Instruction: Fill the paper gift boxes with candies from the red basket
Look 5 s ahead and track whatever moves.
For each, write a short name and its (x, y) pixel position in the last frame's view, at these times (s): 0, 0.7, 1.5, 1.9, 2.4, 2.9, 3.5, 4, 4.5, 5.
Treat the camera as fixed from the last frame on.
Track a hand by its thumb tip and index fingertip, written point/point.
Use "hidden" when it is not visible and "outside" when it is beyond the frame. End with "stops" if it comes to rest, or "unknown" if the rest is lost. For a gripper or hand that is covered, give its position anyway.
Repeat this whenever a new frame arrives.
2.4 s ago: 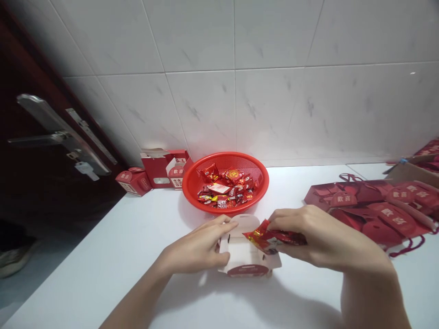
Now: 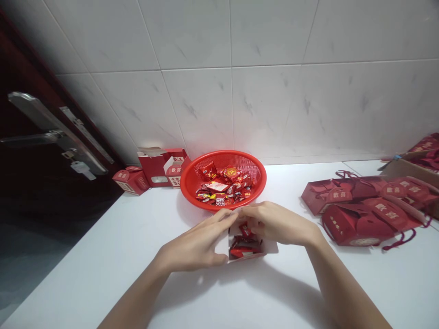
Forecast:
red gift box with tan rope handles: (246, 241) (249, 243) (249, 241) (248, 239) (251, 242) (247, 244) (245, 247) (245, 250) (242, 246) (240, 245)
handful of red wrapped candies: (245, 243) (243, 247) (246, 242) (247, 233) (255, 236) (249, 238) (243, 241) (243, 241) hidden hidden
left hand: (224, 258)/(244, 216) (228, 264)/(250, 223) (227, 259)/(245, 214) (227, 241)/(245, 219) (244, 236)/(249, 241) unknown
right hand: (257, 225)/(236, 225) (249, 250)/(250, 253) (260, 234)/(249, 240) (266, 228)/(251, 233) (272, 229)/(265, 232) (269, 234)/(256, 222) (261, 246)/(250, 219) (256, 245)/(249, 224) (253, 247)/(243, 225) (258, 239)/(249, 222)

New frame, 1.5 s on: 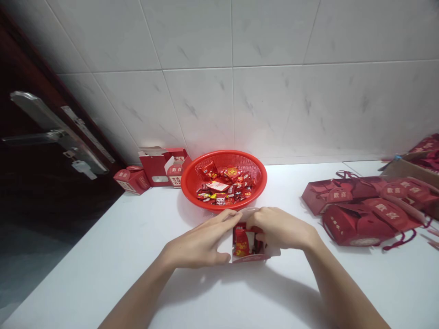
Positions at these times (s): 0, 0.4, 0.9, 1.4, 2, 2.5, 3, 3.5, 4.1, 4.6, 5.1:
red gift box with tan rope handles: (250, 240) (249, 238) (251, 241) (247, 244) (246, 246) (246, 248) (242, 244) stops
handful of red wrapped candies: (246, 241) (247, 233) (255, 235) (250, 238) (243, 241) (243, 241) hidden hidden hidden hidden hidden
left hand: (228, 258)/(245, 213) (228, 241)/(245, 219) (245, 235)/(249, 240) unknown
right hand: (261, 234)/(249, 239) (266, 228)/(252, 233) (272, 228)/(265, 232) (269, 233)/(257, 222) (262, 245)/(251, 219) (257, 245)/(250, 223) (253, 247)/(243, 225) (259, 239)/(250, 222) (256, 241)/(255, 216) (256, 236)/(251, 220) (264, 235)/(264, 228)

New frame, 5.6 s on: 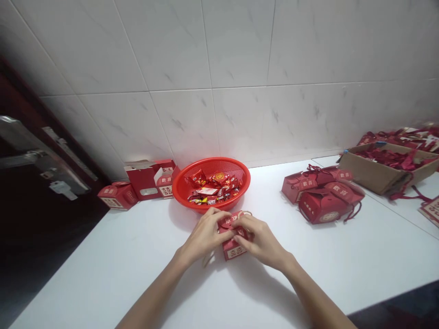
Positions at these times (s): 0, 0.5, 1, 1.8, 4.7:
red gift box with tan rope handles: (233, 237) (235, 240) (256, 228) (329, 199) (329, 199)
left hand: (236, 229)/(236, 220) (217, 226)/(234, 201) (230, 238)/(235, 205) (228, 236)/(234, 207) unknown
right hand: (237, 235)/(231, 231) (223, 232)/(225, 223) (267, 197)/(261, 197) (258, 215)/(257, 200) (249, 231)/(242, 225)

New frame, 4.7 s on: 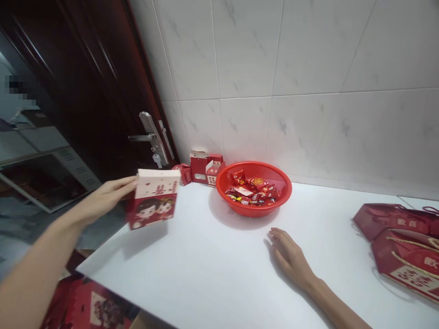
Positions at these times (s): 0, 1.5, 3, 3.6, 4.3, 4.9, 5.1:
gift box with cartoon couple print: hidden (257, 248) (258, 225) stops
right hand: (276, 245)/(269, 235) (263, 209)/(261, 220) (284, 192)/(282, 193) (268, 175)/(271, 171) (267, 176)/(269, 178) (271, 174)/(274, 173) (270, 172)/(270, 174)

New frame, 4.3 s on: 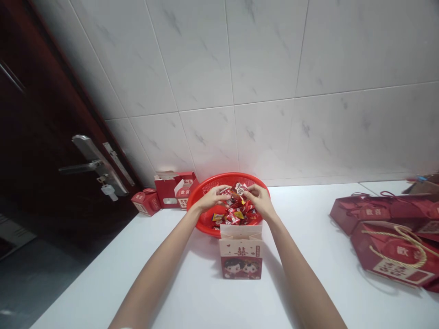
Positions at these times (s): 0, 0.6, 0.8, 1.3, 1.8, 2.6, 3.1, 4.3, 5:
handful of assorted wrapped candies: (242, 191) (247, 188) (246, 189) (248, 188) (250, 187) (250, 188) (256, 186) (258, 187) (252, 187)
left hand: (233, 197)/(235, 191) (228, 201)/(231, 195) (234, 199)/(234, 189) (240, 193)/(240, 190) (237, 212)/(236, 209) (229, 188)/(227, 187) (235, 207)/(238, 194) (242, 202)/(245, 200) (240, 188)/(236, 183)
right hand: (242, 191)/(245, 192) (246, 189)/(249, 186) (244, 188)/(246, 188) (248, 184)/(248, 184) (250, 184)/(250, 184) (253, 182)/(255, 184) (260, 180)/(262, 181) (262, 180)/(264, 180) (253, 180)/(253, 179)

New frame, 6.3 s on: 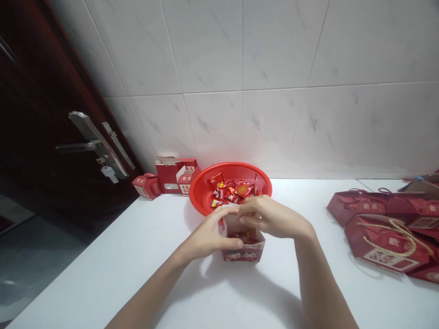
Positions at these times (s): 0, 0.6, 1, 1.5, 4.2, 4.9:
gift box with cartoon couple print: (242, 239) (243, 237) (243, 241) (244, 240) (184, 169) (184, 169)
small red gift box with dark red cord: (186, 179) (186, 179) (186, 179) (186, 179) hidden (212, 255)
left hand: (244, 245)/(246, 213) (242, 233)/(244, 221) (238, 225)/(240, 204) (234, 229)/(244, 226) unknown
right hand: (242, 220)/(243, 230) (258, 226)/(250, 201) (261, 231)/(255, 228) (259, 229)/(254, 229) (256, 278)/(248, 284) (265, 261)/(262, 240)

